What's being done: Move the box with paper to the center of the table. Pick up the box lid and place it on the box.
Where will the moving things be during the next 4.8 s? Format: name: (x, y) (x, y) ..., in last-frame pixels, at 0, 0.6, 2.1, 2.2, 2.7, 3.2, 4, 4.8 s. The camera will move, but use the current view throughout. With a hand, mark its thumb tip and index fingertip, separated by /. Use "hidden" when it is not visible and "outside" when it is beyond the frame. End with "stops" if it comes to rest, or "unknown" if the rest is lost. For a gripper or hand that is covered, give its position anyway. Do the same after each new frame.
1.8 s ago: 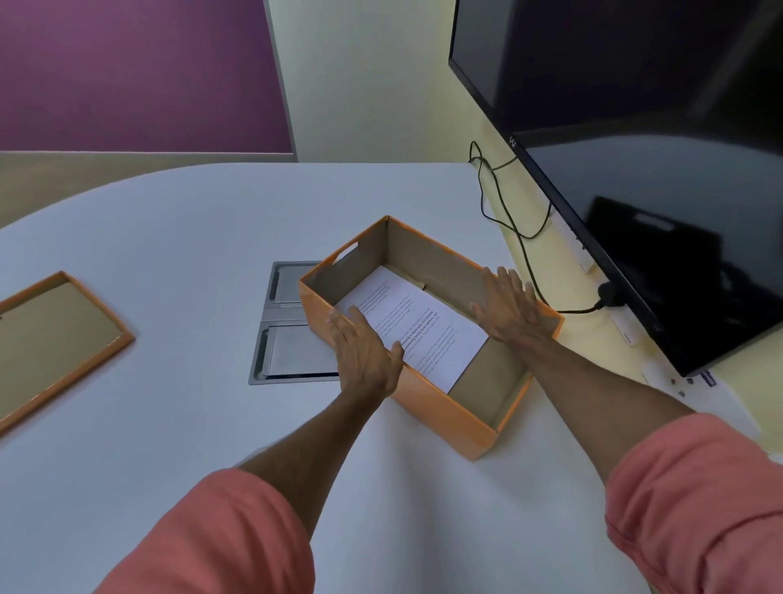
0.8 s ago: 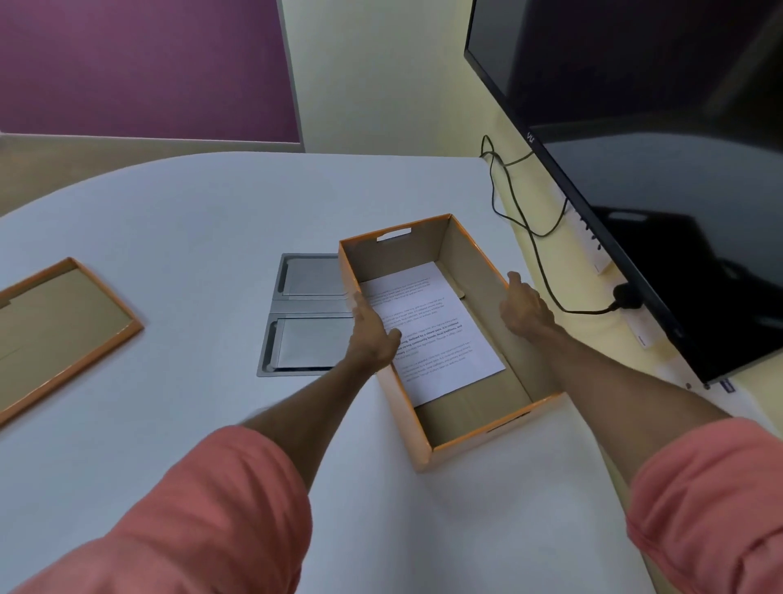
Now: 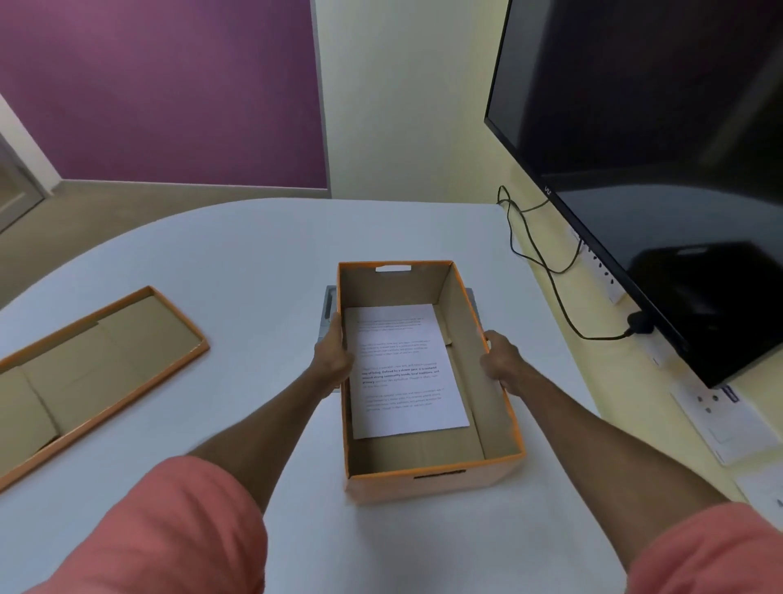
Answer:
orange cardboard box with paper: (418, 374) (327, 444) (318, 429) stops
orange box lid: (80, 377) (80, 377) (80, 377) (80, 377) (80, 377) (80, 377) (127, 386) (152, 401)
left hand: (367, 336)/(353, 308) (226, 418)/(223, 376) (192, 440)/(181, 397) (172, 430)/(162, 387) (17, 414)/(6, 374) outside (51, 407)/(56, 381) (46, 394)/(35, 355)
right hand: (492, 358)/(482, 338) (400, 449)/(399, 413) (318, 431)/(358, 398) (289, 420)/(330, 383) (108, 391)/(161, 342) (17, 365)/(72, 331) (54, 418)/(107, 374) (148, 387)/(174, 363)

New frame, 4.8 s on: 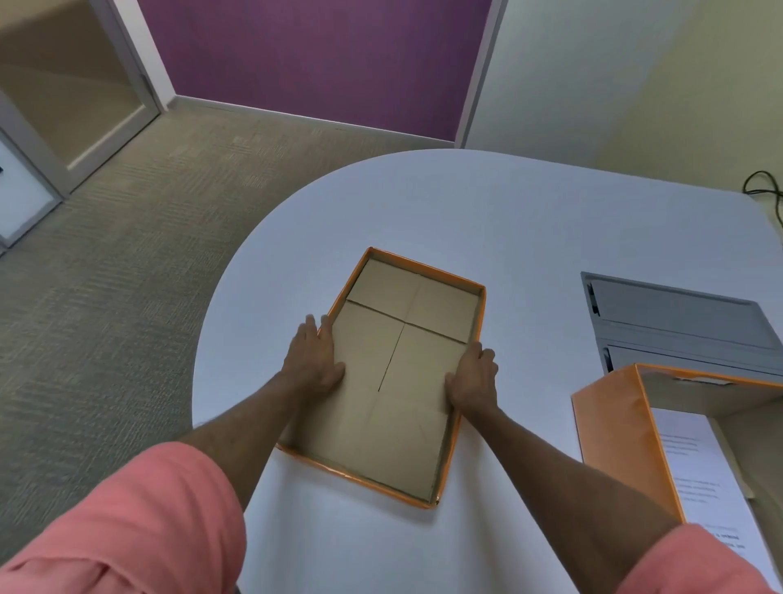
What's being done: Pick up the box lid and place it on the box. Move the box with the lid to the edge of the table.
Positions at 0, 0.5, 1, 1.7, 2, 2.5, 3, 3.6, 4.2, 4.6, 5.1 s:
orange box lid: (389, 374) (402, 368) (510, 321) outside outside outside outside outside (777, 514) (776, 536) outside
left hand: (344, 362)/(322, 314) (333, 342)/(334, 330) (413, 295)/(416, 284) outside/(770, 282) outside outside outside/(715, 348) (736, 376)/(712, 391) (673, 432)/(646, 429) (684, 457)/(665, 455) (701, 513)/(680, 503)
right hand: (455, 375)/(475, 350) (493, 381)/(488, 362) (630, 329)/(616, 301) outside outside outside outside outside outside outside outside

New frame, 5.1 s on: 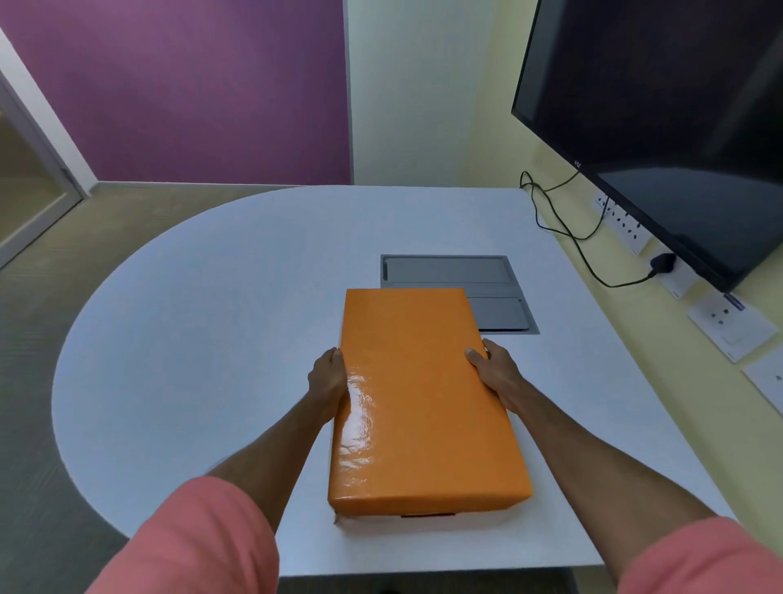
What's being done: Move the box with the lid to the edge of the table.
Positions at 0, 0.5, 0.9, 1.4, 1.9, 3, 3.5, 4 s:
orange cardboard box with paper: (423, 517) (423, 517) (423, 517) (423, 517) (423, 517) hidden (421, 436) (446, 415)
orange box lid: (421, 394) (419, 395) (415, 400) (413, 403) (419, 406) (418, 403) (418, 405) (448, 387)
left hand: (337, 351)/(348, 357) (353, 396)/(337, 399) (356, 417)/(337, 418) (357, 423)/(338, 424) (367, 375)/(333, 357) (392, 341)/(362, 317) (376, 359)/(351, 335) (412, 337)/(384, 314)
right hand: (467, 348)/(479, 341) (477, 402)/(508, 402) (484, 421)/(501, 431) (481, 428)/(499, 438) (456, 376)/(488, 356) (434, 338)/(462, 310) (443, 369)/(482, 344) (480, 349)/(512, 327)

